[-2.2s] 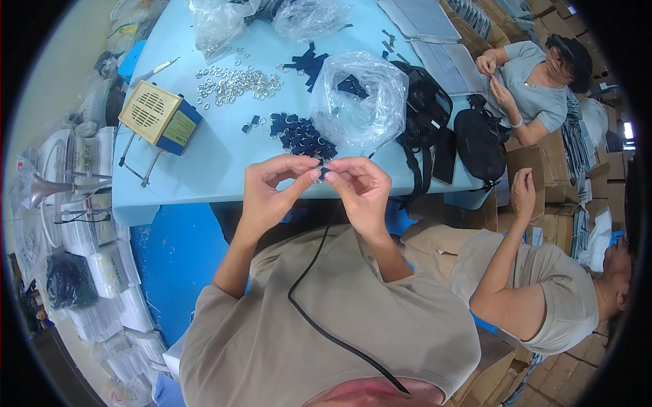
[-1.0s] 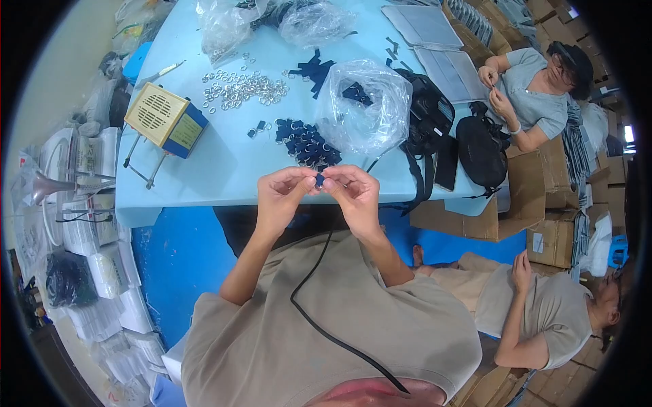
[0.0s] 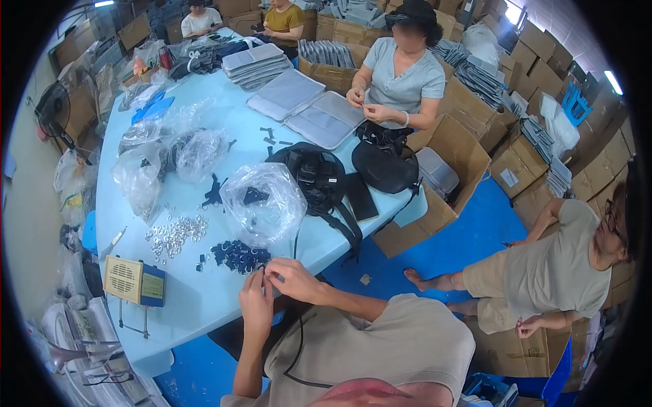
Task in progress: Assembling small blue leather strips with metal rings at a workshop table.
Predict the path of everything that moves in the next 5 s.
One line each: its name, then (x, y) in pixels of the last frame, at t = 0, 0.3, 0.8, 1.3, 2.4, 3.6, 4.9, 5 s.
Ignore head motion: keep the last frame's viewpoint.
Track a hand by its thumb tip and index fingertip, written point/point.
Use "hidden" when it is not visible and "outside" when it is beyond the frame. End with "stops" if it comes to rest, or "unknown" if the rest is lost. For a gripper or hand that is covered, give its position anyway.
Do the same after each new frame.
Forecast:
folded blue leather strip with metal ring: (265, 269) (257, 263) (244, 260) (244, 258) (235, 252) (218, 282) (140, 330) (140, 328)
left hand: (265, 279)/(263, 269) (258, 271)/(257, 264) (245, 265)/(241, 259) (244, 267)/(242, 260) (238, 259)/(234, 252) (220, 287)/(216, 282) (142, 333)/(138, 331) (143, 333)/(140, 332)
right hand: (271, 276)/(271, 274) (262, 269)/(263, 265) (247, 263)/(251, 260) (248, 262)/(244, 255) (241, 253)/(242, 251) (223, 284)/(221, 278) (234, 277)/(232, 275) (234, 277)/(232, 275)

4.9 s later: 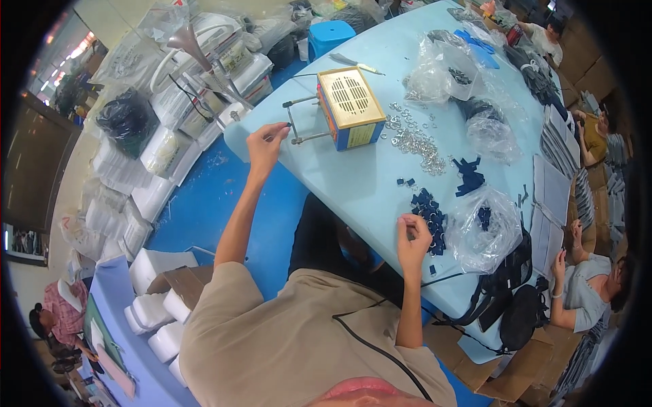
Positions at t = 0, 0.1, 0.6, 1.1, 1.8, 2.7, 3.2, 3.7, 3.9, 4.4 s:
folded blue leather strip with metal ring: (288, 125) (289, 125) (289, 126) (288, 126) (287, 130) (391, 226) (401, 230) (419, 217) (417, 209) (412, 202)
left hand: (286, 129)/(284, 124) (287, 130)/(285, 125) (284, 129)/(285, 124) (284, 127)/(286, 124) (280, 130)/(270, 129) (384, 225)/(371, 222) (395, 230)/(392, 226) (413, 218)/(413, 213) (412, 211)/(414, 206) (409, 203)/(409, 199)
right hand: (402, 219)/(402, 217) (402, 219)/(402, 217) (402, 220)/(402, 217) (402, 220)/(402, 217) (401, 219)/(402, 216) (392, 236)/(403, 229) (399, 235)/(409, 229) (423, 221)/(427, 220) (419, 214)/(423, 211) (414, 206)/(418, 212)

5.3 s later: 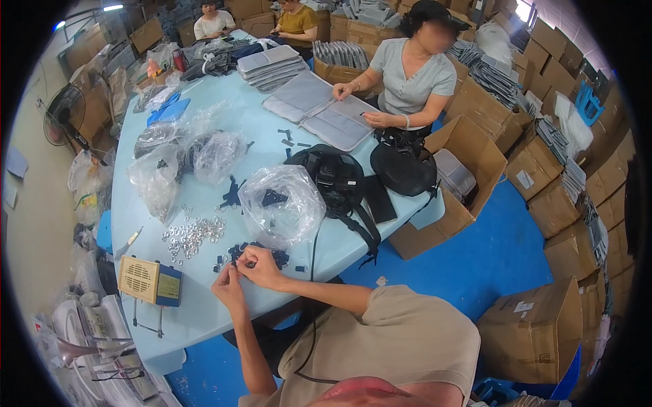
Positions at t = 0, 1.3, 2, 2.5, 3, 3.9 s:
left hand: (231, 266)/(231, 261) (241, 269)/(238, 262) (245, 266)/(242, 261) (244, 268)/(240, 259) (242, 271)/(237, 262) (234, 268)/(232, 260)

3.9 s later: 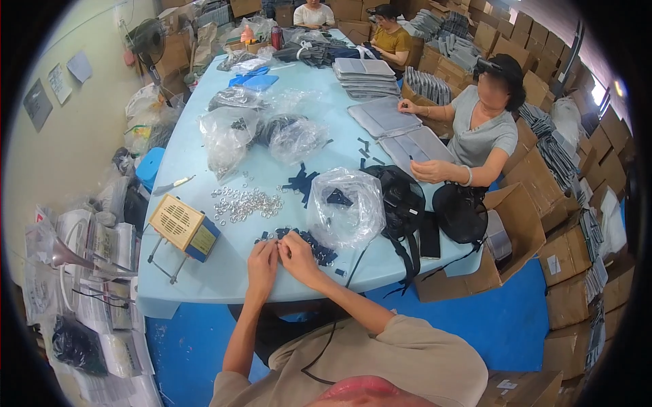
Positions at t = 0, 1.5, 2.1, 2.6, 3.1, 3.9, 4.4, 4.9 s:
right hand: (280, 246)/(288, 249) (285, 244)/(280, 238) (279, 242)/(278, 240) (282, 240)/(283, 237) stops

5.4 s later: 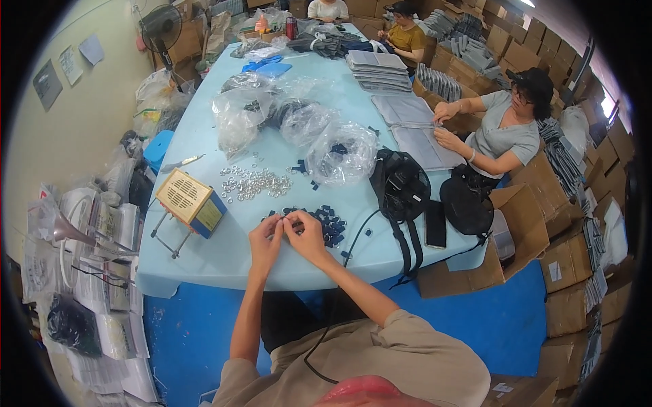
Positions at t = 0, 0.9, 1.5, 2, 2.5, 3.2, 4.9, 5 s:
folded blue leather strip with metal ring: (282, 218) (292, 220) (284, 218) (289, 225) (290, 232) hidden hidden hidden
left hand: (281, 222)/(280, 216) (290, 227)/(289, 221) (285, 226)/(285, 223) (285, 227)/(288, 223) (287, 237)/(289, 229) (303, 240)/(302, 233) (291, 218)/(293, 219) (288, 216)/(290, 217)
right hand: (285, 221)/(287, 219) (294, 222)/(297, 222) (286, 223)/(290, 222) (289, 228)/(292, 223) (290, 235)/(291, 231) (302, 238)/(306, 236) (292, 220)/(293, 219) (294, 215)/(294, 214)

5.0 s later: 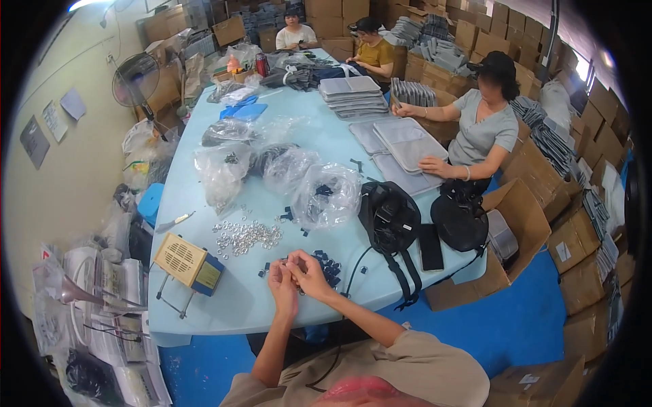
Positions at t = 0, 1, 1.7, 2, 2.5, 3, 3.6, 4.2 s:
folded blue leather strip with metal ring: hidden hidden hidden hidden (289, 255) (326, 257) (301, 292) (315, 323)
left hand: (283, 263)/(285, 263) (280, 249)/(284, 249) (291, 256)/(288, 252) (293, 258)/(288, 252) (287, 258)/(285, 251) (260, 261)/(259, 253) (293, 293)/(290, 285) (307, 325)/(304, 321)
right hand: (288, 262)/(288, 261) (288, 245)/(286, 245) (293, 249)/(294, 249) (295, 252)/(295, 253) (293, 256)/(294, 256) (326, 252)/(328, 253) (307, 289)/(306, 285) (321, 319)/(325, 316)

